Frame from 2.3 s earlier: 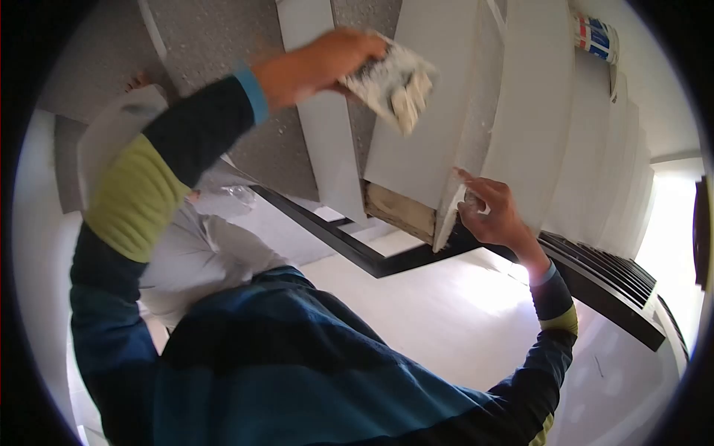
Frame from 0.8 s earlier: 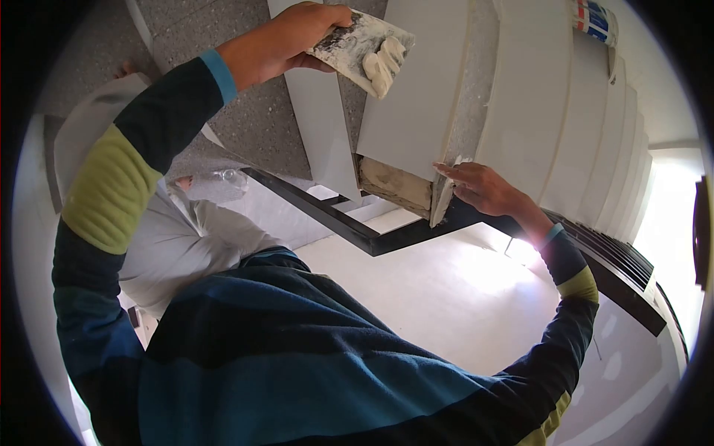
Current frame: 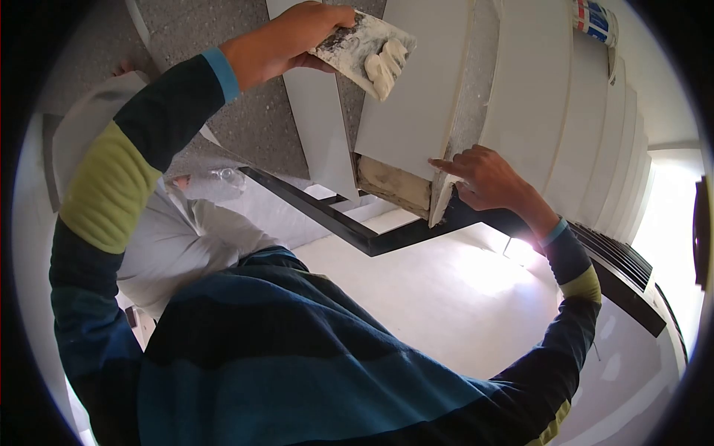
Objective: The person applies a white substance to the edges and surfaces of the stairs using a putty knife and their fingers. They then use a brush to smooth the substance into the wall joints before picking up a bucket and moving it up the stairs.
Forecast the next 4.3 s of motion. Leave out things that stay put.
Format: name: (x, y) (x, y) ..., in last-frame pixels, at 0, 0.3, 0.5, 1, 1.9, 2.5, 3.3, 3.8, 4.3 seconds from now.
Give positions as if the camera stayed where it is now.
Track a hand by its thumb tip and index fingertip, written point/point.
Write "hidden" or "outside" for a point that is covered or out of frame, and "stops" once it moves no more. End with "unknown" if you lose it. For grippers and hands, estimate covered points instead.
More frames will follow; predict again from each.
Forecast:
wide putty knife loaded with white putty: (365, 52) (369, 52) (371, 52) (370, 52) (382, 59) (393, 20) outside outside outside
left hand: (353, 22)/(364, 36) (357, 23)/(368, 38) (360, 24)/(370, 40) (359, 22)/(370, 38) (378, 26)/(380, 44) outside/(381, 1) outside outside outside
right hand: (466, 182)/(436, 159) (470, 199)/(435, 184) (469, 198)/(432, 177) (479, 182)/(443, 160) (454, 213)/(429, 187) (434, 155)/(432, 129) (467, 60)/(486, 24) (432, 72)/(423, 20) (505, 59)/(492, 16)

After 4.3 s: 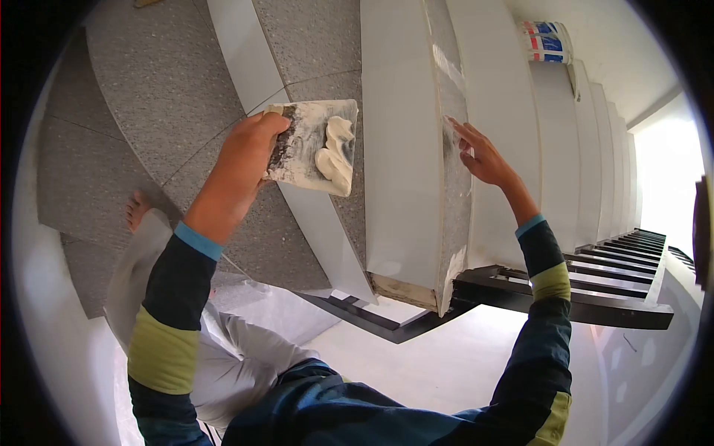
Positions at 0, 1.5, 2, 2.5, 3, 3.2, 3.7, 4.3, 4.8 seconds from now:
wide putty knife loaded with white putty: (312, 145) (324, 146) (324, 144) (323, 141) (325, 143) (329, 143) stops
left hand: (282, 117)/(292, 120) (295, 116)/(308, 128) (298, 114)/(310, 124) (298, 113)/(307, 118) (303, 114)/(312, 120) (308, 116)/(315, 120) (312, 119)/(317, 124) stops
right hand: (468, 154)/(447, 115) (466, 132)/(435, 104) (466, 155)/(440, 123) (470, 134)/(444, 106) (466, 137)/(432, 113) (467, 158)/(433, 134) (465, 178)/(434, 143) (464, 153)/(436, 127) (467, 195)/(434, 177)

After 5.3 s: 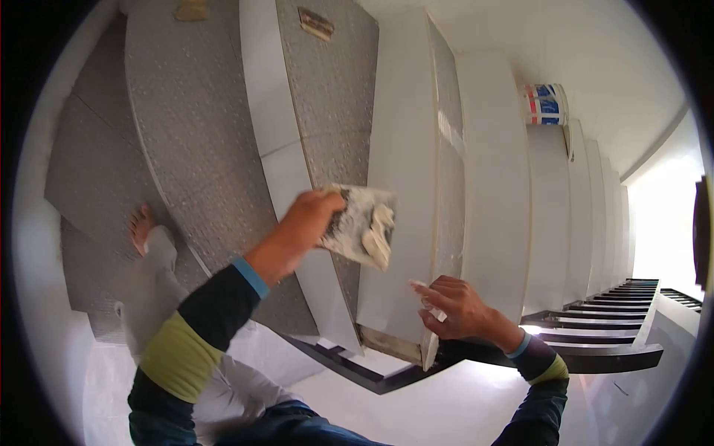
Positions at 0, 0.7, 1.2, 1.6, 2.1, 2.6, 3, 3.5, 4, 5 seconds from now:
wide putty knife loaded with white putty: (358, 224) (335, 193) (346, 266) (349, 271) (340, 272) (329, 270) (323, 266) (324, 270) (333, 272) (244, 105)
left hand: (344, 196)/(352, 204) (310, 164)/(318, 178) (337, 245)/(325, 246) (344, 243)/(337, 245) (337, 244)/(339, 249) (330, 245)/(335, 246) (323, 238)/(327, 242) (325, 242)/(328, 242) (333, 246)/(337, 247) (246, 61)/(253, 72)
right hand: (426, 310)/(406, 286) (426, 254)/(425, 228) (454, 218)/(460, 202) (456, 220)/(460, 205) (453, 220)/(455, 209) (457, 219)/(467, 205) (452, 223)/(461, 209) (450, 221)/(455, 208) (447, 219)/(453, 206) (447, 222)/(458, 210)

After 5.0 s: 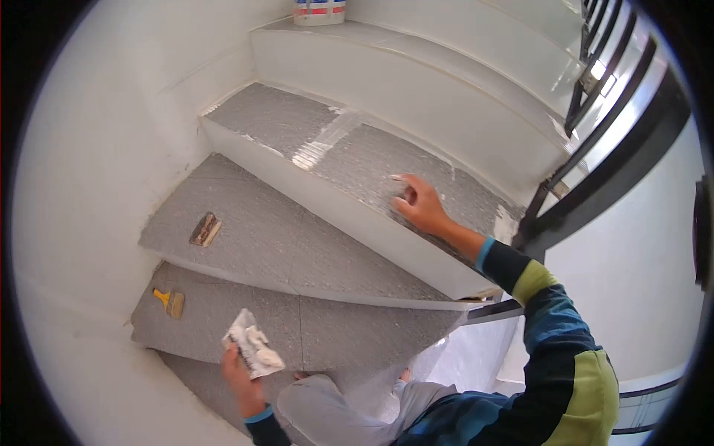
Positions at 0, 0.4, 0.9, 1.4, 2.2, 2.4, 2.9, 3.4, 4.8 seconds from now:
wide putty knife loaded with white putty: (253, 343) (188, 282) (151, 277) (232, 125) hidden hidden outside outside outside
left hand: (231, 342)/(237, 330) (171, 275)/(178, 272) (136, 262)/(149, 257) (219, 105)/(235, 114) unknown
right hand: (397, 198)/(393, 177) (401, 189)/(408, 168) (395, 174)/(417, 162) (349, 139)/(356, 120) unknown

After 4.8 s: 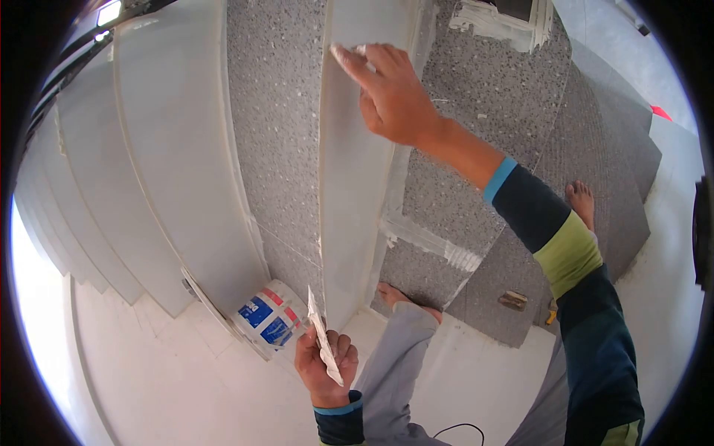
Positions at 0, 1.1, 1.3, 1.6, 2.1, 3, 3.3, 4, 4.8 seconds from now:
wide putty knife loaded with white putty: (324, 336) (323, 333) (330, 323) (355, 303) (356, 293) (321, 291) stops
left hand: (308, 331)/(320, 323) (306, 329)/(318, 324) (308, 317)/(319, 311) (320, 297)/(335, 280) (319, 285)/(336, 266) (295, 284)/(307, 272) stops
right hand: (363, 84)/(337, 51) (360, 31)/outside (387, 96)/(355, 72) (425, 263)/(381, 265) (422, 271)/(380, 281) outside (360, 7)/outside (351, 44)/(320, 12) (348, 28)/outside

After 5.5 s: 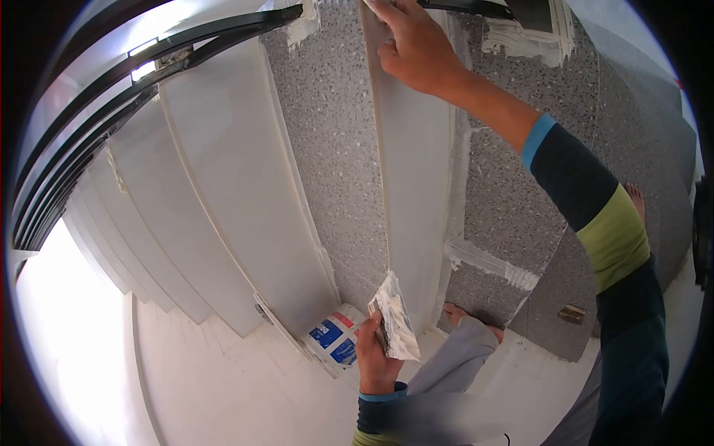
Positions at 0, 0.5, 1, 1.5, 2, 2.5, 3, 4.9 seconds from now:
wide putty knife loaded with white putty: (395, 318) (393, 318) (391, 318) (390, 319) (387, 324) (386, 330) (387, 349) outside
left hand: (370, 312)/(383, 305) (370, 312)/(377, 306) (368, 311)/(379, 306) (365, 313)/(379, 306) (363, 317)/(376, 308) (364, 322)/(372, 315) (364, 339)/(378, 331) outside
right hand: (396, 39)/outside (399, 38)/outside (398, 36)/outside (411, 94)/(376, 66) (400, 57)/(369, 12) (405, 76)/(374, 28) (433, 172)/(396, 144) unknown

